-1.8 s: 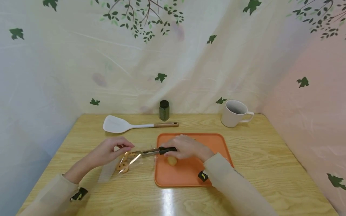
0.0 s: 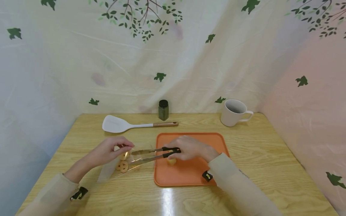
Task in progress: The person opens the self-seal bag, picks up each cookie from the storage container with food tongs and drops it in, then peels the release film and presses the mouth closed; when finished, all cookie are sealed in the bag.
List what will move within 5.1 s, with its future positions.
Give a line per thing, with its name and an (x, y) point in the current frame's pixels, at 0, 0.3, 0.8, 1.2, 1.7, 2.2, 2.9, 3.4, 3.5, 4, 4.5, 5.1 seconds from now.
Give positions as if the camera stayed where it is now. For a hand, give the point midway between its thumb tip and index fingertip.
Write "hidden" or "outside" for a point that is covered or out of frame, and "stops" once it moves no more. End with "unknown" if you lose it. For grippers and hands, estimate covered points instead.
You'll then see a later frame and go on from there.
metal food tongs with black handle: (155, 154) (159, 154) (173, 153) (188, 155) (194, 158) (196, 159) (196, 159) (196, 159) (196, 159) (196, 159) (196, 158) (191, 153)
round cookie: (171, 161) (171, 161) (171, 161) (171, 161) (171, 161) (171, 161) (171, 161) (171, 161) (171, 161) (171, 161) (172, 160) (166, 155)
right hand: (169, 158) (170, 156) (182, 153) (196, 154) (202, 158) (204, 159) (205, 159) (205, 160) (205, 160) (204, 159) (204, 158) (200, 153)

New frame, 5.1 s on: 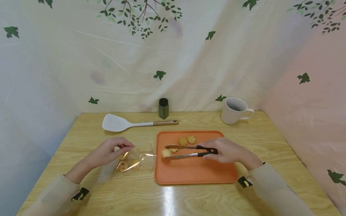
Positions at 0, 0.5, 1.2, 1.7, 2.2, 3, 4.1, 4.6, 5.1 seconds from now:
metal food tongs with black handle: (191, 152) (175, 150) (157, 151) (153, 150) (153, 150) (157, 149) (189, 146) (192, 148) (194, 150)
round cookie: (166, 154) (151, 154) (135, 155) (132, 154) stops
right hand: (200, 152) (185, 150) (170, 150) (164, 151) (166, 151) (170, 150) (197, 146) (200, 149) (203, 150)

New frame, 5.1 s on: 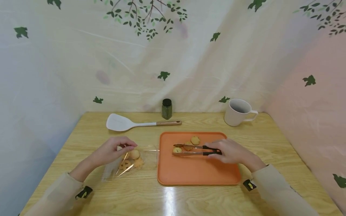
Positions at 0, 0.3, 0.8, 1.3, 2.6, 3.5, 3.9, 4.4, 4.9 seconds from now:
metal food tongs with black handle: (197, 151) (198, 150) (199, 150) (198, 150) (160, 152) (147, 153) (148, 153) (151, 155) (159, 154)
round cookie: (177, 150) (177, 150) (179, 149) (178, 149) (139, 154) (127, 156) (128, 156) (130, 163) (131, 164)
right hand: (206, 152) (207, 151) (208, 151) (207, 151) (170, 152) (157, 152) (158, 152) (160, 153) (172, 156)

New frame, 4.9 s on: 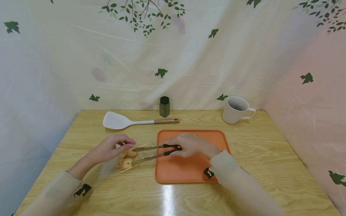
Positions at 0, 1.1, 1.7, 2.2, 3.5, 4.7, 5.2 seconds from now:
metal food tongs with black handle: (157, 152) (204, 148) (210, 152) (209, 151) (211, 151) (204, 151) (180, 153)
round cookie: (187, 146) (187, 146) (187, 146) (187, 146) (187, 146) (180, 146) (154, 153)
right hand: (170, 154) (212, 151) (218, 154) (218, 156) (218, 156) (214, 156) (191, 156)

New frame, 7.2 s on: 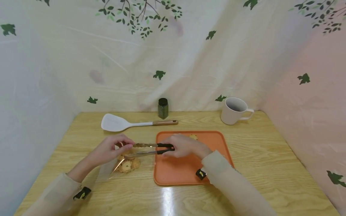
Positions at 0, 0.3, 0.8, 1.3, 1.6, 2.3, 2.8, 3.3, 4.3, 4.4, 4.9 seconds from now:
metal food tongs with black handle: (150, 149) (152, 150) (159, 150) (175, 149) (191, 143) (211, 140) (214, 141) (217, 144) (227, 144) (228, 145) (212, 146)
round cookie: (193, 137) (193, 137) (193, 137) (193, 137) (193, 137) (193, 137) (193, 138) (199, 139) (207, 138) (208, 138) (191, 141)
right hand: (162, 154) (163, 155) (172, 154) (186, 152) (201, 148) (218, 143) (222, 145) (224, 148) (234, 149) (234, 149) (219, 151)

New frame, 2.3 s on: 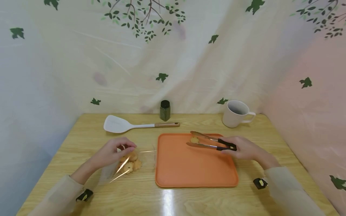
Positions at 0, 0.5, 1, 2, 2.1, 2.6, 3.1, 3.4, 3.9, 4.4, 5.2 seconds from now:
metal food tongs with black handle: (212, 143) (216, 144) (219, 146) (229, 147) (229, 148) (214, 148) (177, 150) (164, 153) (158, 153) (156, 149) (157, 149)
round cookie: (195, 141) (195, 140) (200, 141) (209, 140) (210, 141) (193, 143) (157, 149) (144, 152) (144, 159) (145, 153) (145, 153)
right hand: (220, 146) (223, 148) (226, 150) (235, 152) (236, 152) (221, 154) (187, 151) (174, 153) (168, 155) (166, 150) (167, 150)

